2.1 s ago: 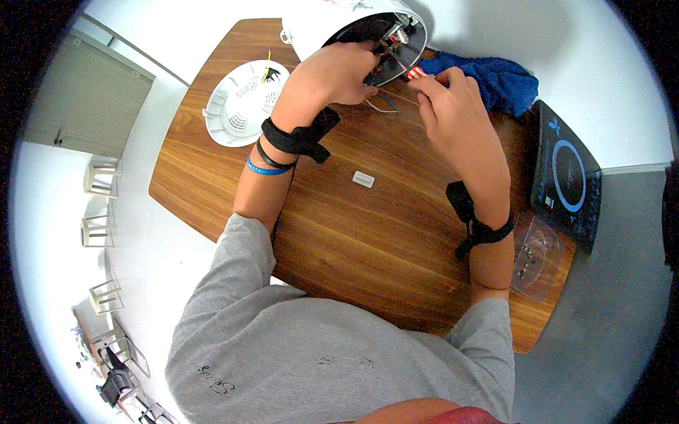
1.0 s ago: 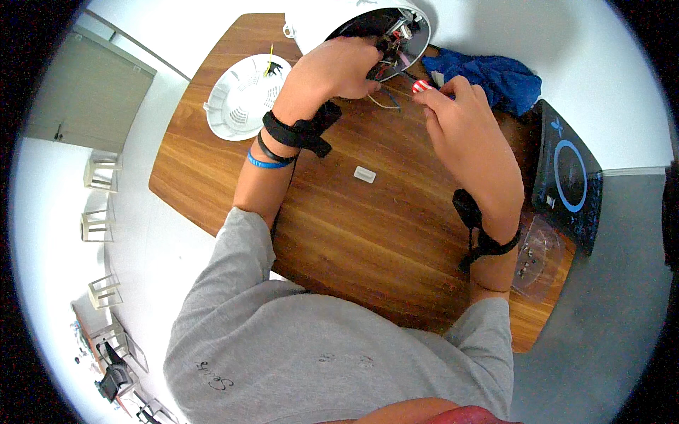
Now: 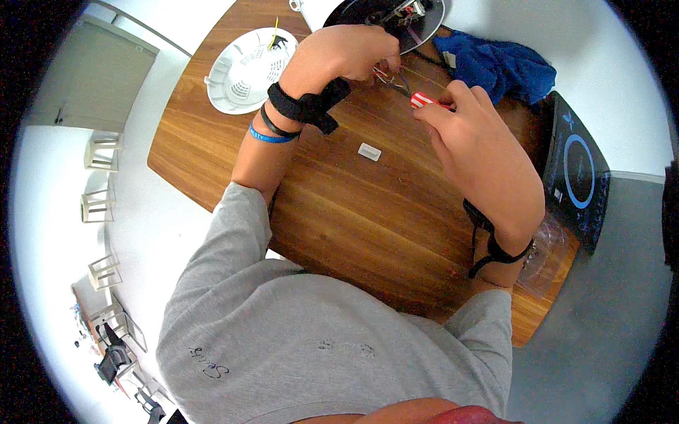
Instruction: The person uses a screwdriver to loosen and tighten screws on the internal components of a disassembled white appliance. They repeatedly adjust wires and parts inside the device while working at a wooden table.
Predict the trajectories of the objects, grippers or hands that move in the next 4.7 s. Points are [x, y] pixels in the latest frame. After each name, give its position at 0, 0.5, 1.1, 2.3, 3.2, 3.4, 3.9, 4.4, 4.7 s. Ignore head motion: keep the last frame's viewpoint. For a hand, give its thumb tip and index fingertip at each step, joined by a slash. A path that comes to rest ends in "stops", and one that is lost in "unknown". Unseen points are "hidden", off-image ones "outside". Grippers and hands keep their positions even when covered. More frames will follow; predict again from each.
stars-and-stripes screwdriver: [421, 101] [413, 107] [413, 112] [429, 104] [425, 113] [429, 112] [432, 142] [434, 182] [434, 211]
left hand: [372, 73]/[394, 64] [380, 70]/[391, 66] [382, 78]/[392, 71] [380, 84]/[386, 79] [321, 102]/[330, 90] [311, 103]/[317, 90] [450, 161]/[458, 153] [473, 195]/[499, 194] [477, 189]/[495, 177]
right hand: [440, 127]/[428, 108] [436, 132]/[422, 116] [436, 132]/[422, 117] [431, 95]/[437, 87] [437, 120]/[437, 98] [438, 125]/[439, 97] [423, 115]/[428, 96] [432, 161]/[438, 133] [480, 181]/[493, 167]

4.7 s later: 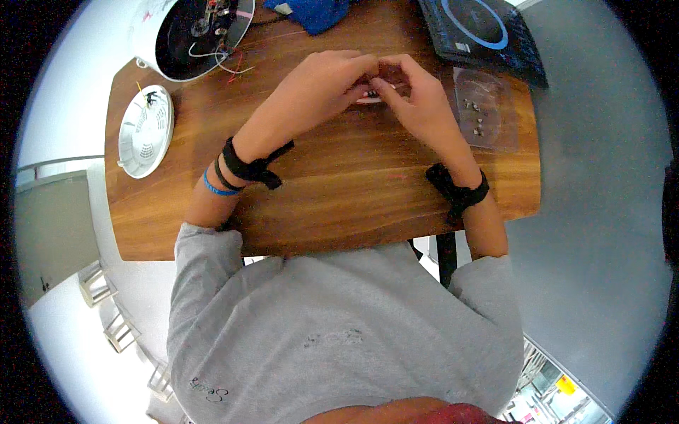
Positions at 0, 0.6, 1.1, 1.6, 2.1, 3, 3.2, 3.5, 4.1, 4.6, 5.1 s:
white rice cooker body: [193, 32] [193, 32] [193, 32] [193, 32] [175, 20] [166, 37] [162, 47] [146, 51] [174, 40] [201, 33] [225, 25]
stars-and-stripes screwdriver: [368, 96] [368, 96] [368, 96] [336, 67] [320, 48] [304, 27] [306, 32] [295, 39] [299, 49] stops
left hand: [368, 90]/[378, 68] [322, 81]/[332, 71] [316, 98]/[320, 89] [314, 94]/[314, 85] [230, 51]/[215, 26] [209, 49]/[198, 31] [209, 65]/[200, 44] [182, 72]/[184, 51] [174, 60]/[154, 40] [181, 91]/[163, 83] [243, 97]/[231, 77]
right hand: [371, 82]/[377, 64] [440, 61]/[441, 50] [401, 109]/[397, 89] [356, 79]/[344, 65] [322, 56]/[307, 44] [309, 35]/[297, 24] [314, 40]/[301, 27] [307, 46]/[297, 28] outside/[288, 3] [280, 5]/[286, 5] outside

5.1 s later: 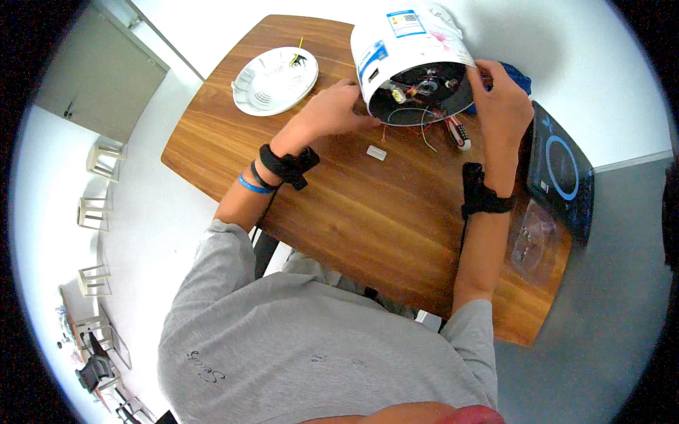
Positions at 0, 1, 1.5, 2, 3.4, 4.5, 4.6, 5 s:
white rice cooker body: [414, 61] [395, 67] [419, 74] [430, 85] [428, 75] [426, 74] [425, 73] [418, 62]
stars-and-stripes screwdriver: [455, 128] [453, 123] [494, 124] [543, 137] [428, 76] [417, 77] [417, 75] [400, 63]
left hand: [374, 120]/[373, 98] [340, 70]/[347, 47] [367, 76]/[380, 60] [377, 66]/[389, 43] [377, 69]/[385, 55] [375, 67]/[385, 54] [376, 67]/[385, 53] [371, 66]/[381, 59]
right hand: [471, 67]/[481, 64] [443, 137]/[451, 112] [495, 125]/[500, 135] [550, 145]/[554, 143] [442, 84]/[437, 68] [433, 89]/[424, 69] [433, 88]/[423, 68] [420, 77]/[409, 56]

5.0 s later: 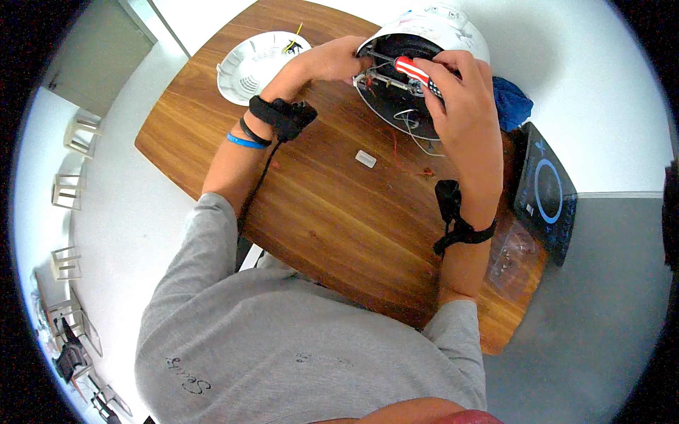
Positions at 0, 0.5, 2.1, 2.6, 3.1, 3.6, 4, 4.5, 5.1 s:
stars-and-stripes screwdriver: [410, 69] [406, 83] [403, 88] [410, 94] [416, 95] stops
left hand: [371, 64]/[383, 57] [366, 63]/[378, 55] [356, 79]/[361, 71] [369, 80]/[368, 73] [372, 82]/[382, 56] [373, 85]/[382, 55] [374, 88]/[382, 59] [376, 89]/[379, 65] [375, 89]/[383, 60]
right hand: [429, 88]/[422, 64] [421, 102]/[417, 81] [417, 112]/[413, 85] [419, 111]/[426, 95] [429, 113]/[436, 97] [430, 110]/[436, 92] [431, 113]/[434, 94] [435, 115]/[439, 94] [435, 115]/[438, 89]

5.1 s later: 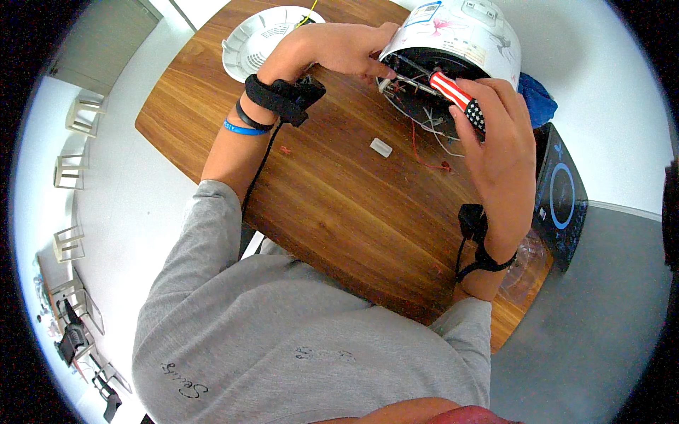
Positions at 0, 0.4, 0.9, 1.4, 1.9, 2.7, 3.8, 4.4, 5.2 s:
left hand: [392, 72]/[403, 42] [386, 71]/[400, 42] [383, 72]/[397, 48] [382, 72]/[395, 48] [382, 72]/[392, 50] [376, 73]/[397, 43] [377, 73]/[392, 48] [375, 74]/[395, 44] [366, 68]/[377, 40]
right hand: [460, 110]/[465, 82] [466, 118]/[476, 89] [457, 113]/[466, 85] [465, 114]/[470, 84] [466, 89]/[489, 82] [470, 117]/[469, 88] [464, 103]/[496, 92] [464, 93]/[499, 100] [467, 112]/[472, 89]

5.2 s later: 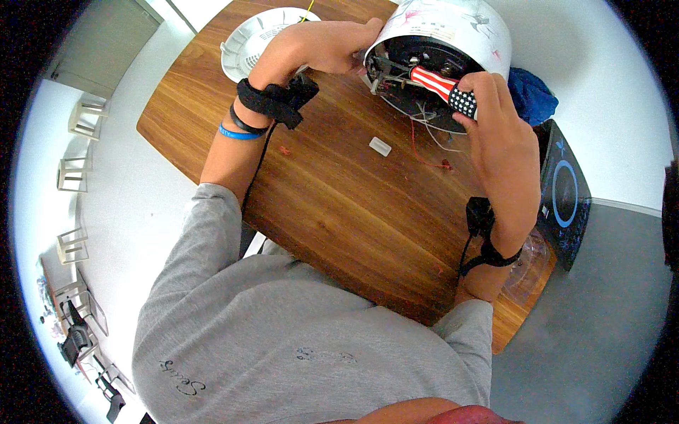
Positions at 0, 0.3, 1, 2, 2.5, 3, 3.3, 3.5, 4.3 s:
left hand: [365, 68]/[376, 40] [366, 66]/[378, 39] [369, 67]/[377, 40] [365, 70]/[382, 43] [371, 70]/[386, 41] [373, 69]/[386, 38] [372, 60]/[392, 34] [372, 58]/[395, 30] [378, 55]/[407, 29]
right hand: [465, 110]/[469, 86] [458, 115]/[460, 93] [473, 116]/[476, 79] [481, 121]/[473, 82] [469, 119]/[456, 82] [477, 114]/[459, 83] [475, 110]/[461, 83] [476, 109]/[474, 77] [462, 113]/[455, 85]

